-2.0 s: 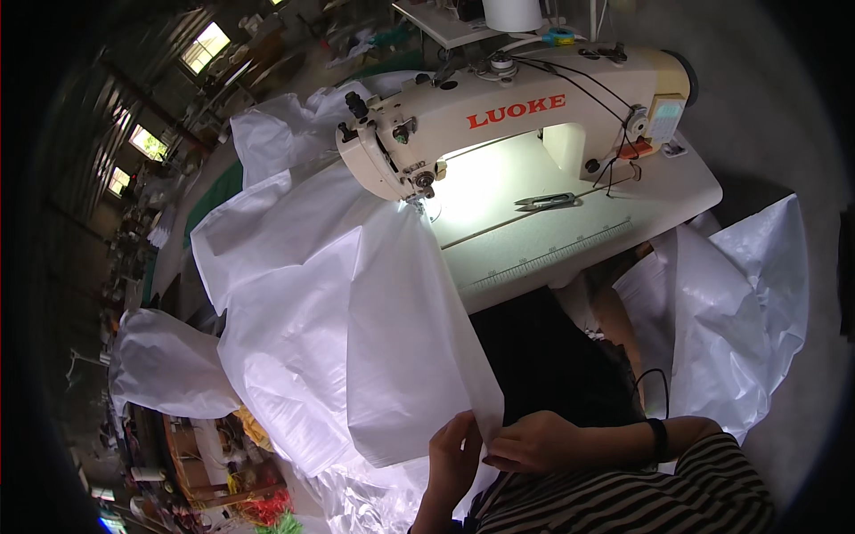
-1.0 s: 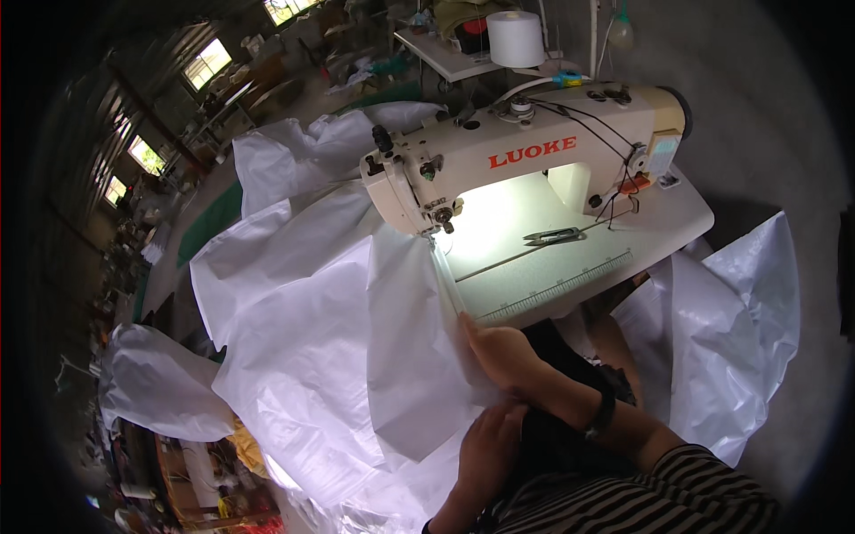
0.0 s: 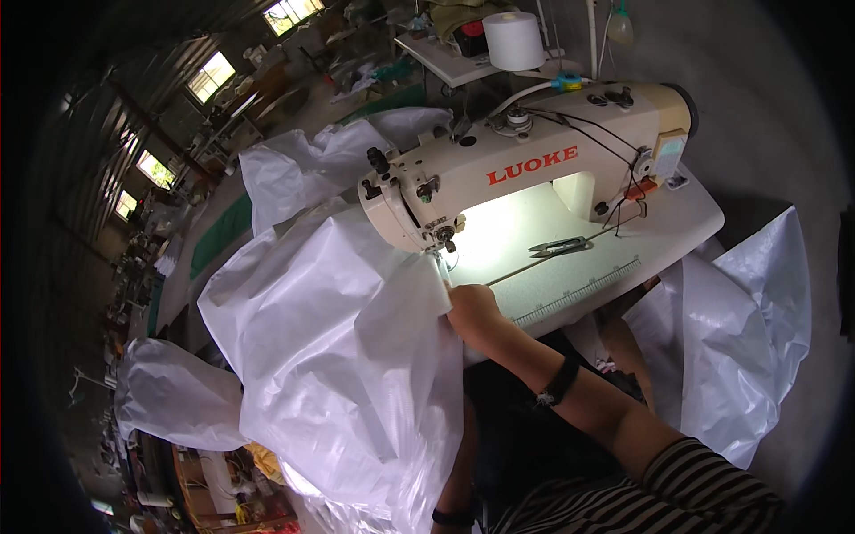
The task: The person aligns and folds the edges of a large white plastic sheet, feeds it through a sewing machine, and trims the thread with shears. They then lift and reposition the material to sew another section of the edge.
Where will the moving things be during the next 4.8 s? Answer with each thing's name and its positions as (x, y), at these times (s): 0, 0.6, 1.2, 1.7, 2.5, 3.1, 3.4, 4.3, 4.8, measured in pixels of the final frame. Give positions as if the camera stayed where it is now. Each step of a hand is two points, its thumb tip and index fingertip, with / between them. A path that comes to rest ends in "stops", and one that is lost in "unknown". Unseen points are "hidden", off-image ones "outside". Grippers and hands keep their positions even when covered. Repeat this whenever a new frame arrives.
large white plastic sheet: (341, 354) (343, 348) (344, 352) (335, 355) (321, 281) (326, 335) (338, 331) (354, 360) (349, 371)
left hand: (510, 424)/(508, 399) (370, 359)/(356, 330) (388, 360)/(373, 338) (405, 451)/(398, 443) (323, 418)/(323, 403) (425, 467)/(426, 446) (484, 448)/(487, 434) (308, 409)/(288, 367) (289, 427)/(265, 378)
right hand: (453, 308)/(452, 299) (461, 324)/(453, 302) (457, 319)/(452, 297) (442, 406)/(427, 398) (380, 332)/(383, 325) (440, 403)/(429, 407) (578, 468)/(578, 450) (489, 406)/(491, 408) (496, 403)/(496, 406)

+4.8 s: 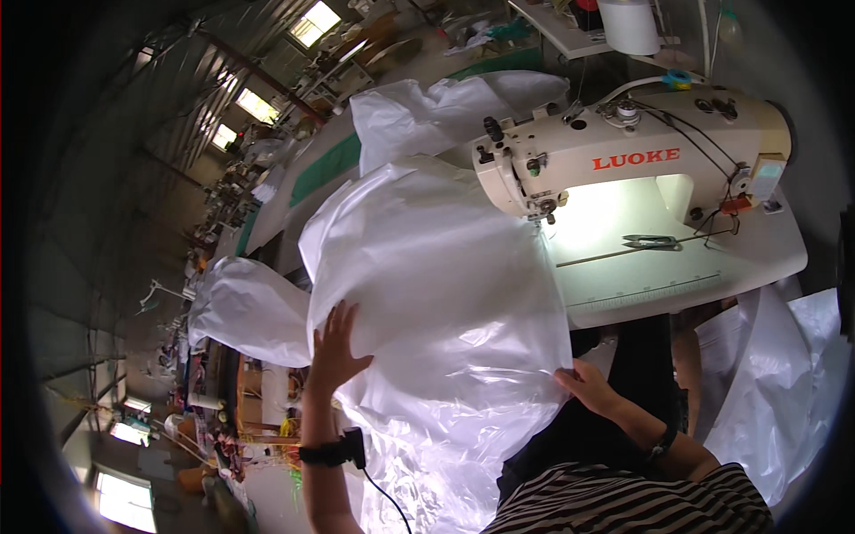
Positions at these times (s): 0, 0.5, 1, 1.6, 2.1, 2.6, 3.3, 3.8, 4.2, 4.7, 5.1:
large white plastic sheet: (434, 314) (437, 317) (438, 332) (448, 335) (448, 332) (441, 329) (438, 325) (434, 318) stops
left hand: (365, 354)/(355, 306) (345, 344)/(361, 326) (568, 450)/(563, 449) (542, 300)/(546, 270) (542, 305)/(550, 277) (539, 275)/(545, 257) (532, 278)/(542, 253) (523, 261)/(534, 244) (520, 255)/(527, 239) (519, 250)/(524, 234) (515, 242)/(518, 226)
right hand: (557, 376)/(557, 378) (560, 375)/(561, 372) (577, 381)/(584, 375) (576, 389)/(579, 399) (585, 339)/(586, 319) (575, 315)/(575, 300) (558, 298)/(554, 275) (548, 291)/(543, 265) (545, 285)/(543, 261) (552, 289)/(546, 265) (551, 281)/(546, 259)

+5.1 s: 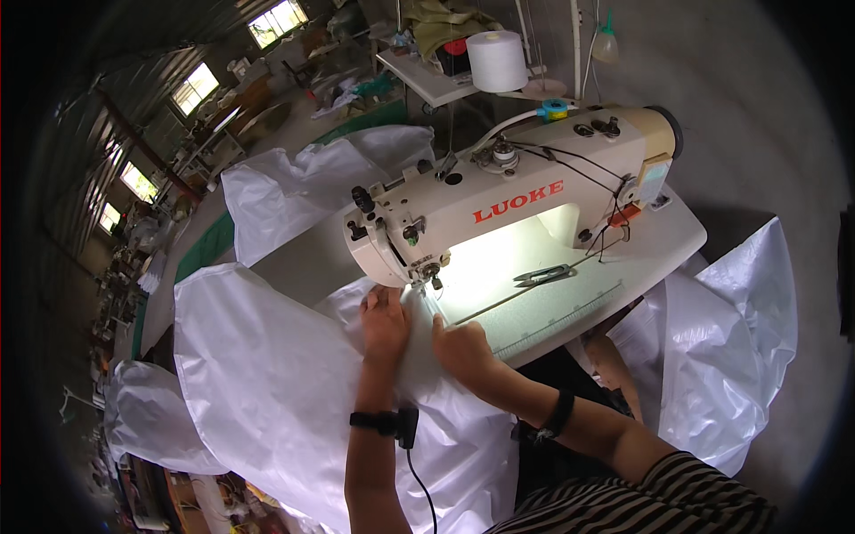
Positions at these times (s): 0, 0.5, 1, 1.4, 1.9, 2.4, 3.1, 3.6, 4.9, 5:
large white plastic sheet: (341, 398) (352, 398) (354, 409) (346, 405) (346, 418) (354, 430) (355, 444) (354, 440) (367, 457) (367, 457)
left hand: (402, 309)/(402, 292) (431, 432)/(433, 423) (476, 478)/(454, 456) (382, 514)/(379, 500) (390, 527)/(376, 504) (413, 531)/(397, 505) outside outside outside outside
right hand: (448, 339)/(438, 318) (515, 402)/(522, 395) (485, 526)/(470, 507) (480, 486)/(478, 475) (507, 470)/(510, 466) outside/(541, 530) outside (491, 488)/(477, 468) outside outside

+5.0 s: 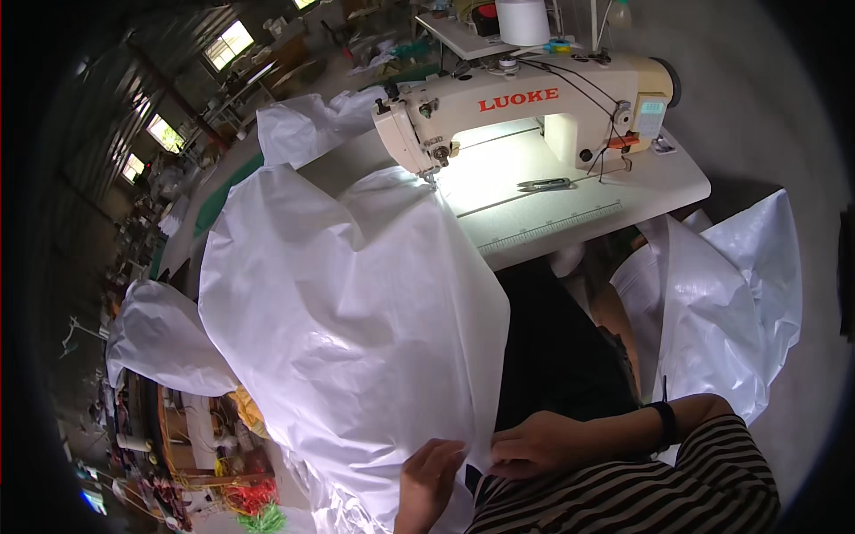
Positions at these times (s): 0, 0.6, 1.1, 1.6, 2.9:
large white plastic sheet: (354, 320) (355, 336) (353, 333) (341, 302) (348, 277)
left hand: (455, 454)/(456, 449) (459, 448)/(459, 440) (475, 437)/(476, 431) (502, 436)/(499, 432) (360, 289)/(336, 266)
right hand: (500, 474)/(493, 462) (494, 468)/(490, 443) (505, 455)/(488, 440) (471, 315)/(465, 313) (456, 257)/(447, 230)

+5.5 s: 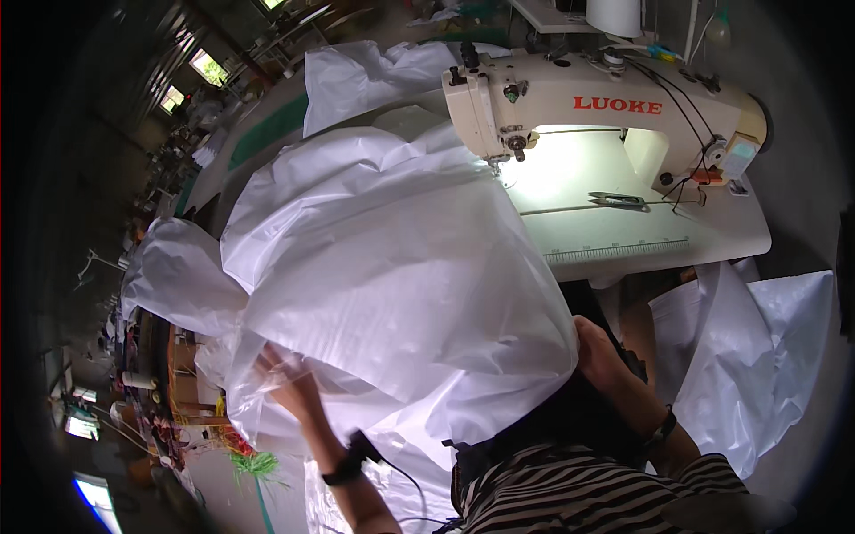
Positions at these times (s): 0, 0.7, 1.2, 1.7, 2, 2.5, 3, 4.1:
large white plastic sheet: (387, 287) (338, 225) (374, 249) (366, 268) (353, 266) (355, 272) (378, 288) (418, 283)
left hand: (291, 360)/(273, 350) (321, 202)/(320, 196) (305, 259)/(297, 243) (341, 268)/(326, 227) (298, 230)/(270, 202) (334, 421)/(342, 413) (394, 464)/(391, 418) (505, 424)/(502, 416)
right hand: (578, 323)/(555, 327) (435, 357)/(435, 359) (485, 388)/(483, 378) (538, 398)/(533, 388) (547, 396)/(544, 391) (545, 395)/(540, 385) (568, 375)/(568, 359) (532, 443)/(545, 435)

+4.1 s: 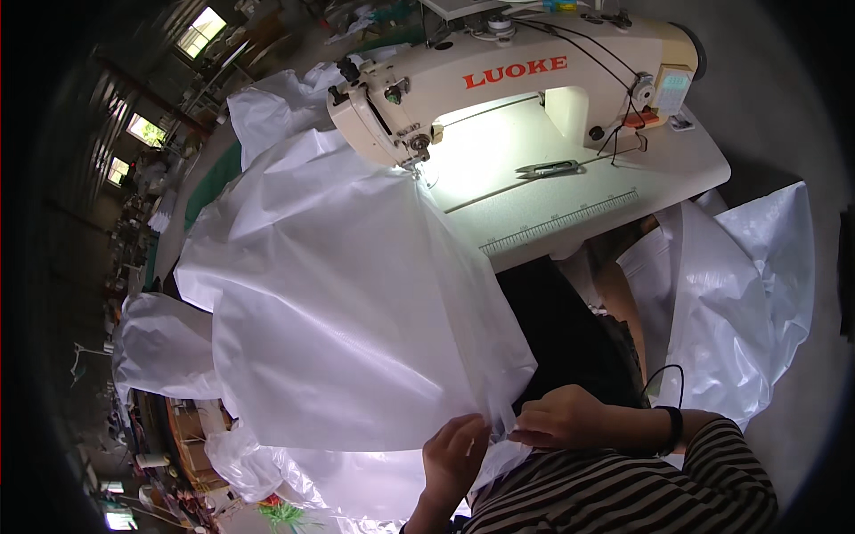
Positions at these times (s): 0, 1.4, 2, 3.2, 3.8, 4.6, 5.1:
large white plastic sheet: (350, 314) (342, 307) (322, 304) (330, 294) (314, 287) (315, 288) (307, 288)
left hand: (486, 426)/(479, 419) (486, 425)/(491, 411) (490, 420)/(490, 416) (549, 385)/(549, 354) (462, 351)/(445, 328) (466, 348)/(448, 324) (457, 310)/(460, 278)
right hand: (516, 440)/(528, 429) (518, 421)/(519, 421) (497, 412)/(495, 396) (478, 313)/(468, 277) (441, 242)/(434, 215) (438, 228)/(429, 201) (434, 218)/(432, 201)

